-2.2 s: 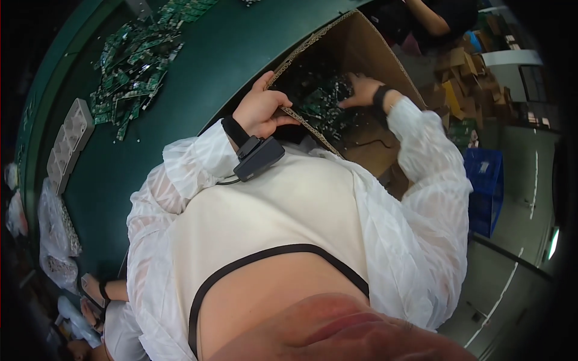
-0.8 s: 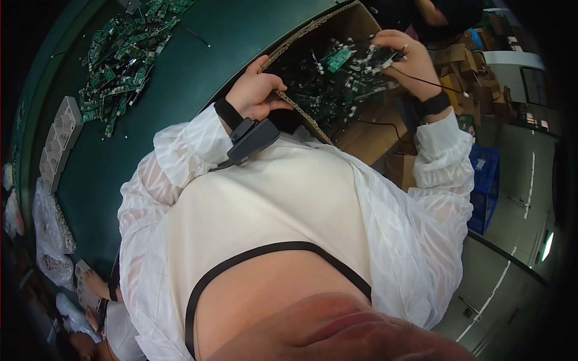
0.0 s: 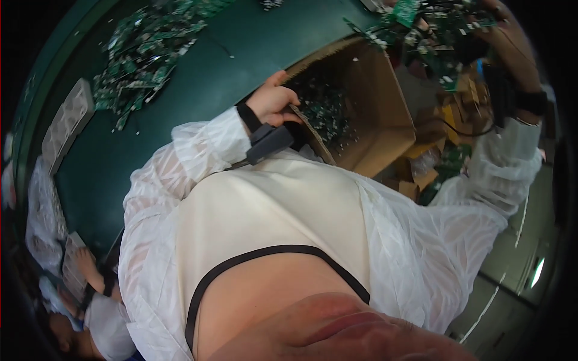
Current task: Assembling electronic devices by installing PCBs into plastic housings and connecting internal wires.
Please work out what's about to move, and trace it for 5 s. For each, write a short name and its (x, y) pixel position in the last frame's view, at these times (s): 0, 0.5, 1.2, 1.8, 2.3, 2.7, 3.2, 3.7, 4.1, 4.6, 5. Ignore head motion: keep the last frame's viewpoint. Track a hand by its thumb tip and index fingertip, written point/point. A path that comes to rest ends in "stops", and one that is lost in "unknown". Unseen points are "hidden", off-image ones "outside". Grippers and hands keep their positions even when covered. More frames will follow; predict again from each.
open cardboard box: (348, 108) (342, 101) (311, 111) (347, 101) (377, 142) (395, 194) (365, 192) (367, 190) hidden hidden hidden
bunch of green wired circuit boards: (429, 34) (265, 2) (126, 47) hidden hidden hidden hidden hidden hidden hidden hidden
left hand: (295, 101)/(283, 75) (301, 104)/(290, 75) (303, 103)/(302, 73) (293, 101)/(283, 74) (333, 121)/(328, 94) (344, 142)/(346, 136) (251, 97)/(255, 85) (218, 112)/(220, 94) (138, 144)/(134, 127) (94, 113)/(84, 105) (92, 110)/(87, 108)

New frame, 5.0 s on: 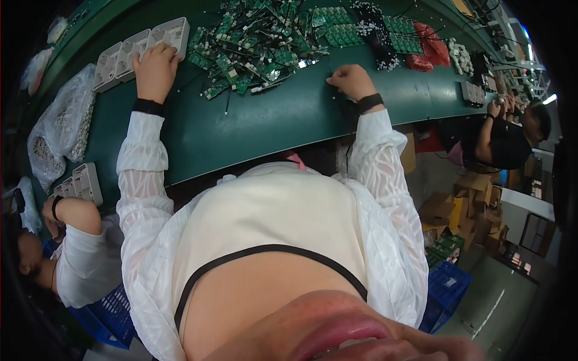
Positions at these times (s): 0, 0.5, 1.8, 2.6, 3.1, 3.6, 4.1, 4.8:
white plastic housing: (168, 40) (195, 66) (342, 104) (350, 105) (346, 102) (346, 104) (348, 101) (433, 99)
green circuit board with black wire: hidden (383, 56) (370, 100) (357, 90) (358, 116) (341, 132) (330, 133) hidden
left hand: (176, 57)/(170, 51) (175, 115)/(173, 103) (316, 126)/(314, 76) (322, 131)/(326, 86) (323, 129)/(319, 81) (321, 130)/(315, 81) (312, 132)/(299, 83) (138, 78)/(118, 73)
right hand: (328, 80)/(335, 80) (384, 70)/(383, 66) (343, 111)/(343, 105) (351, 109)/(358, 99) (360, 120)/(362, 110) (345, 141)/(348, 133) (331, 130)/(334, 122) (438, 121)/(437, 114)

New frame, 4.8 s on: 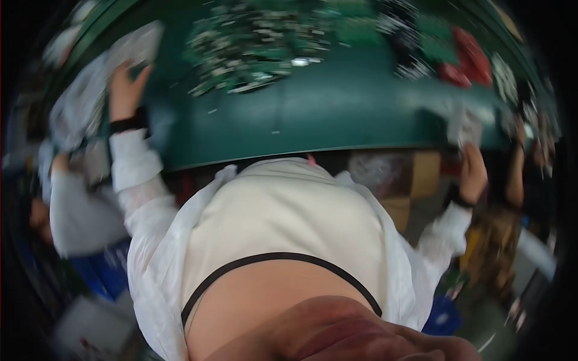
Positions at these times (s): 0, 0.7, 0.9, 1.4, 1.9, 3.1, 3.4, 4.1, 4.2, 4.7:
white plastic housing: (464, 126) (485, 113) (485, 114) (486, 119) stops
white plastic housing: (144, 42) (142, 44) (138, 54) (297, 97) (340, 102) (345, 80) stops
white plastic housing: (120, 54) (121, 52) (118, 61) (302, 167) (347, 151) (358, 137) (368, 141) (373, 154) (374, 147) (366, 143)
green circuit board with black wire: hidden hidden hidden hidden (352, 32) (449, 127) (420, 159) (420, 151) (419, 152) (412, 153)
left hand: (146, 67)/(129, 61) (147, 59)/(125, 60) (139, 75)/(121, 72) (267, 190)/(278, 147) (328, 170)/(336, 138) (335, 154)/(349, 122) (340, 155)/(357, 125) (354, 151)/(351, 125) (348, 154)/(363, 103) (346, 152)/(353, 101)
right hand: (466, 153)/(466, 145) (483, 126)/(484, 124) (484, 121)/(485, 118) (411, 57)/(413, 52) (367, 44)/(366, 31) (439, 140)/(440, 128) (388, 156)/(390, 149) (376, 143)/(381, 139) (377, 143)/(381, 139) (367, 137)/(371, 137)

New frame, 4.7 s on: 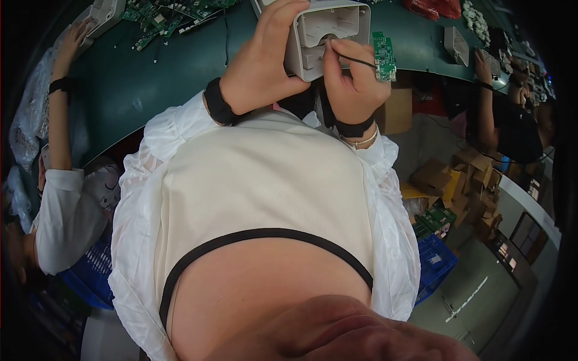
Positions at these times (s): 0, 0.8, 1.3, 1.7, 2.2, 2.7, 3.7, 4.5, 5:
white plastic housing: (328, 39) (318, 32) (313, 27) (311, 20) (315, 30) (432, 37) (445, 38) stops
white plastic housing: hidden (88, 57) (88, 57) (88, 57) (88, 57) (83, 59) (87, 71) (176, 82) (186, 78)
green circuit board with black wire: (384, 57) (352, 20) (321, 61) (317, 61) (316, 72) hidden hidden hidden hidden
left hand: (307, 67)/(305, 3) (294, 64)/outside (292, 61)/outside (294, 56)/outside (297, 65)/outside (105, 57)/(71, 56) (102, 81)/(80, 88) (181, 125)/(165, 87) (196, 114)/(175, 67)
right hand: (328, 46)/(332, 43) (347, 41)/(370, 33) (334, 65)/(334, 55) (324, 73)/(328, 62) (324, 70)/(321, 60) (438, 60)/(436, 54) (396, 13)/(399, 6) outside outside

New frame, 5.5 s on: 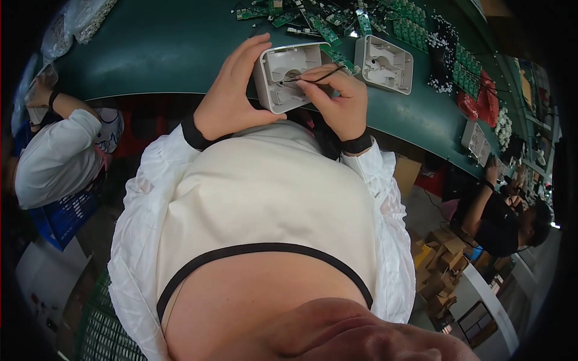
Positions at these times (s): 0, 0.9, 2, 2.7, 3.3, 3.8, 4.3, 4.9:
white plastic housing: (384, 64) (384, 64) (384, 64) (384, 64) (386, 67) (354, 87) (337, 86) (340, 85)
white plastic housing: (294, 77) (294, 72) (286, 70) (340, 84) (457, 128) (462, 126) stops
green circuit board with black wire: (340, 60) (340, 55) (290, 104) (332, 127) hidden hidden hidden hidden
left hand: (280, 113)/(273, 44) (279, 107)/(273, 39) (273, 107)/(261, 42) (311, 113)/(315, 43) (365, 86)/(371, 74) (323, 107)/(327, 101) (301, 110)/(313, 95) (311, 107)/(322, 46)
right hand: (304, 86)/(304, 79) (319, 83)/(320, 75) (294, 116)/(296, 106) (337, 123)/(337, 114) (452, 144)/(453, 141) (462, 140)/(464, 136) (404, 19)/(405, 9) (394, 83)/(390, 77)

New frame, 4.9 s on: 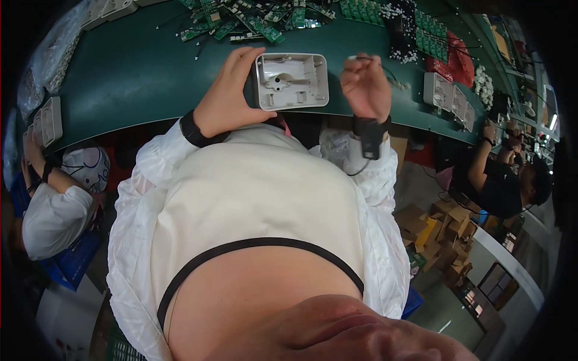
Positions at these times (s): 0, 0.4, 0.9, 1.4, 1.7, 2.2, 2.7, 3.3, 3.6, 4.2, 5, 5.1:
white plastic housing: (292, 81) (294, 80) (296, 83) (288, 72) (288, 70) (283, 75) (274, 80) (280, 75) (348, 89) (435, 102) (451, 100) (451, 100)
white plastic housing: (116, 6) (116, 6) (116, 6) (116, 6) (116, 6) (116, 6) (116, 6) (116, 6) (116, 6) outside (179, 86) (182, 90)
white plastic housing: (93, 14) (93, 14) (93, 14) (93, 14) (93, 14) (93, 14) (93, 14) (93, 14) (93, 14) (95, 3) (131, 69) (136, 73)
green circuit board with black wire: (394, 80) (342, 123) (307, 139) (308, 109) (299, 106) (299, 105) (288, 108) (286, 114) (341, 129) (423, 117) hidden hidden
left hand: (270, 109)/(264, 47) (280, 115)/(275, 46) (281, 115)/(278, 47) (277, 106)/(262, 43) (274, 104)/(259, 43) (279, 114)/(257, 41) (278, 114)/(257, 41) (272, 118)/(260, 58) (172, 21)/(164, 3) outside (142, 89)/(137, 82) (147, 93)/(144, 86)
right hand: (347, 64)/(341, 59) (302, 91)/(302, 85) (293, 95)/(292, 88) (301, 110)/(304, 86) (300, 112)/(303, 102) (296, 109)/(300, 98) (292, 110)/(296, 93) (298, 111)/(291, 102) (352, 126)/(347, 118) (427, 116)/(427, 110) (429, 83)/(433, 75) (389, 55)/(392, 45)

